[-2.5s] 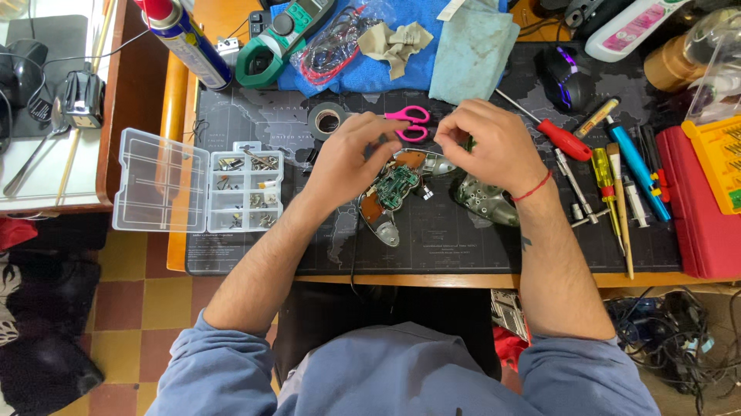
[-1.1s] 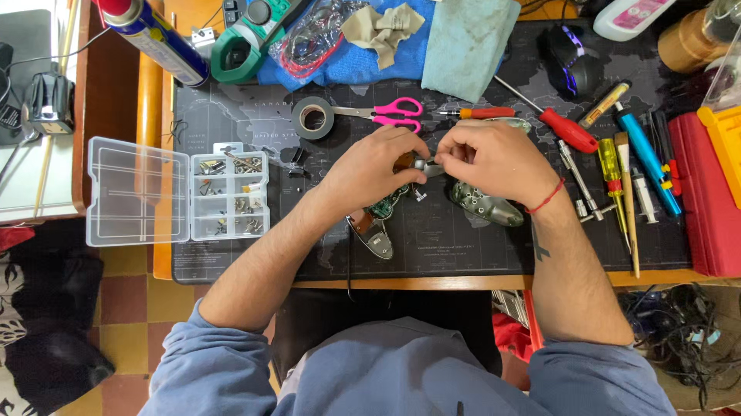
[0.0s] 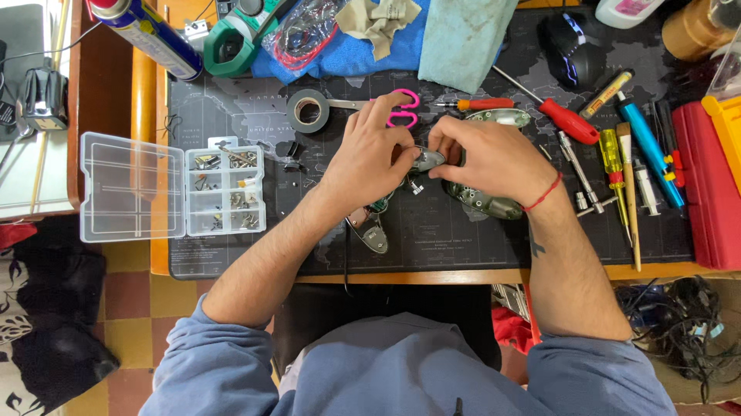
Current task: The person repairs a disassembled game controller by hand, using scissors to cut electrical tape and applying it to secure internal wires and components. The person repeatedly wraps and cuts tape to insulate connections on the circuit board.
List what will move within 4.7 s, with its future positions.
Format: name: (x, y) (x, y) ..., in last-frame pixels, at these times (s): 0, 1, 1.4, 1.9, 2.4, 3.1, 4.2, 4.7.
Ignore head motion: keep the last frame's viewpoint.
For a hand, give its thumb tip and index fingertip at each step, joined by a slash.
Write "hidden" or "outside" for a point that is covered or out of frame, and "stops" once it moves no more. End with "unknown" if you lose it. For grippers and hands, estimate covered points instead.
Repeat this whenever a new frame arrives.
left hand: (413, 155)/(402, 156) (415, 137)/(409, 143) (415, 173)/(421, 143) (419, 173)/(428, 155) (420, 175)/(425, 157) (416, 173)/(423, 151) (413, 173)/(422, 135) (414, 174)/(420, 135)
right hand: (437, 175)/(438, 154) (435, 152)/(442, 153) (441, 156)/(449, 159) (445, 167)/(452, 166) (445, 161)/(448, 164) (437, 159)/(448, 166) (429, 154)/(438, 158) (431, 159)/(442, 169)

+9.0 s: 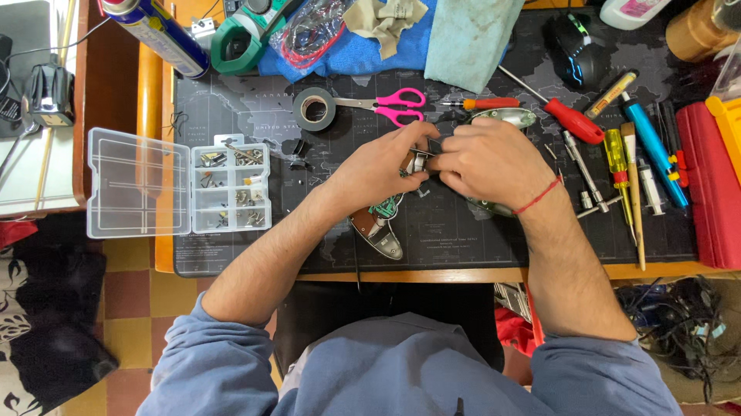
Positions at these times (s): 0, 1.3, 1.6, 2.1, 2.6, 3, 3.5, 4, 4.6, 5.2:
roll of black electrical tape: (314, 110) (314, 110) (314, 110) (314, 110) (314, 110) (314, 110) (314, 110) (313, 110) (326, 104) (381, 100)
left hand: (422, 179)/(436, 132) (422, 180)/(430, 136) (422, 184)/(432, 136) (426, 184)/(434, 134) (419, 186)/(426, 147) (420, 190)/(424, 168) (393, 115)/(397, 101) (286, 118)/(294, 121) (316, 122)/(306, 111) (307, 96)/(307, 67)
right hand: (436, 165)/(451, 173) (435, 159)/(445, 170) (434, 160)/(444, 169) (426, 155)/(437, 161) (447, 163)/(449, 160) (444, 176)/(449, 160) (424, 179)/(441, 152) (399, 162)/(419, 161) (348, 133)/(345, 123) (367, 129)/(379, 107)

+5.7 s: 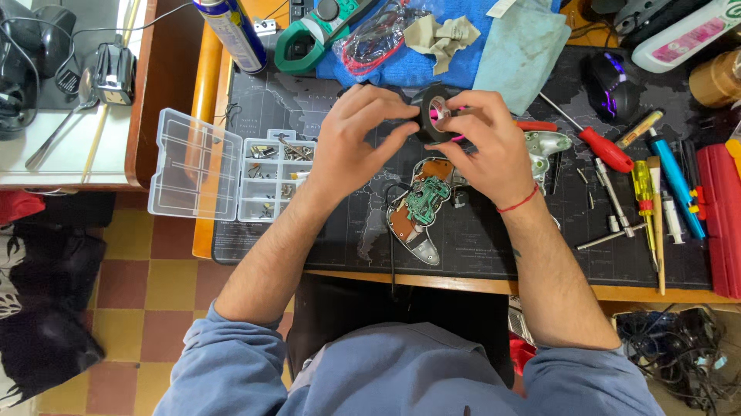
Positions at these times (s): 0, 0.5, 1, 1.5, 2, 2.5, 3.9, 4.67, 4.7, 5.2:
roll of black electrical tape: (434, 114) (425, 139) (415, 134) (407, 133) (405, 135) (378, 124) (376, 131) stops
pink-handled scissors: (442, 120) (442, 120) (442, 120) (442, 120) (442, 120) (429, 119) (452, 135) (447, 135) stops
left hand: (417, 123)/(418, 112) (407, 116)/(413, 108) (398, 116)/(400, 117) (396, 112)/(397, 117) (398, 114)/(399, 117) (382, 102)/(380, 109) (380, 99)/(382, 107) (385, 106)/(389, 115) (385, 105)/(389, 115) (392, 131)/(383, 63)
right hand: (430, 133)/(436, 122) (431, 139)/(427, 141) (404, 163)/(417, 147) (405, 152)/(413, 155) (404, 151)/(410, 150) (456, 112)/(444, 106) (476, 158)/(465, 126) (464, 144)/(454, 129) stops

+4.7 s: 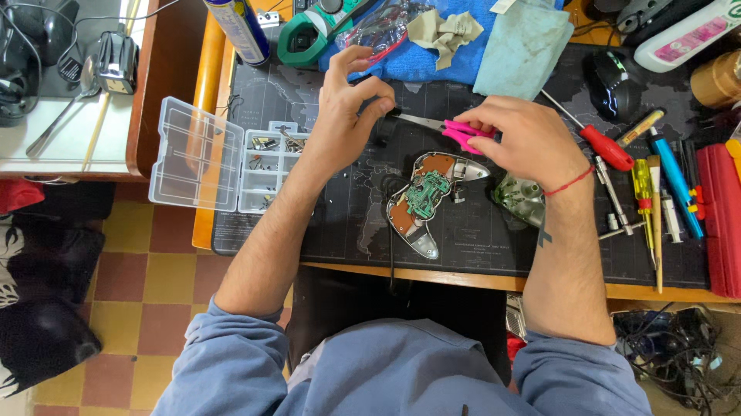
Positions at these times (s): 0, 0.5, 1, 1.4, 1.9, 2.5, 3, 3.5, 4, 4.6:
roll of black electrical tape: (381, 129) (378, 128) (384, 128) (386, 126) (388, 131) (410, 135) (411, 135) (412, 130) (401, 129) (401, 129)
pink-handled scissors: (449, 128) (448, 125) (453, 104) (426, 115) hidden hidden hidden (431, 112) stops
small piece of black tape: hidden (389, 52) (393, 57) (396, 71) (404, 75) (410, 83) (402, 85) (383, 76) (394, 86) (461, 112)
left hand: (387, 97)/(391, 108) (394, 124)/(386, 55) (391, 120)/(390, 60) (383, 112)/(393, 75) (383, 113)/(400, 80) (394, 126)/(406, 83) (386, 124)/(394, 85) (382, 116)/(381, 78) (384, 91)/(388, 89) (454, 110)/(447, 126)
right hand: (466, 137)/(457, 123) (470, 138)/(459, 120) (461, 123)/(465, 103) (453, 117)/(442, 116) (399, 130)/(402, 109) (412, 122)/(410, 114) (413, 118)/(402, 107) (418, 121)/(421, 109) (414, 109)/(419, 111) (481, 108)/(469, 110)

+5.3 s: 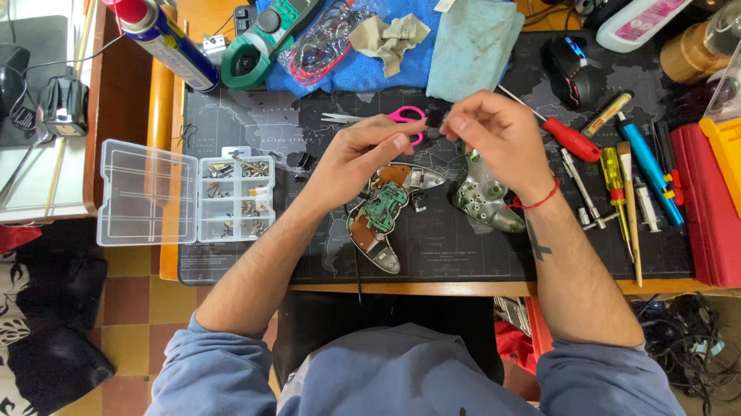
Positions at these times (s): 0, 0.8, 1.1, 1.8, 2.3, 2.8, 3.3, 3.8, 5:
open game controller with green circuit board: (384, 207) (383, 211) (386, 215) (389, 216) (388, 215) (382, 209) (382, 209) (382, 209) (377, 222)
small piece of black tape: (432, 132) (425, 161) (421, 169) (414, 172) (415, 171) (411, 167) (409, 158) (408, 172) (417, 181)
left hand: (407, 138)/(425, 121) (408, 183)/(414, 157) (410, 195)/(412, 160) (406, 198)/(403, 165) (405, 196)/(401, 171) (403, 163)/(403, 160) (399, 160)/(397, 162) (400, 164)/(402, 168) (406, 216)/(415, 173)
right hand: (451, 118)/(447, 119) (439, 156)/(434, 167) (436, 168)/(434, 181) (429, 169)/(424, 177) (428, 170)/(425, 180) (424, 161)/(420, 170) (427, 145)/(421, 146) (415, 165)/(424, 173) (419, 190)/(446, 194)

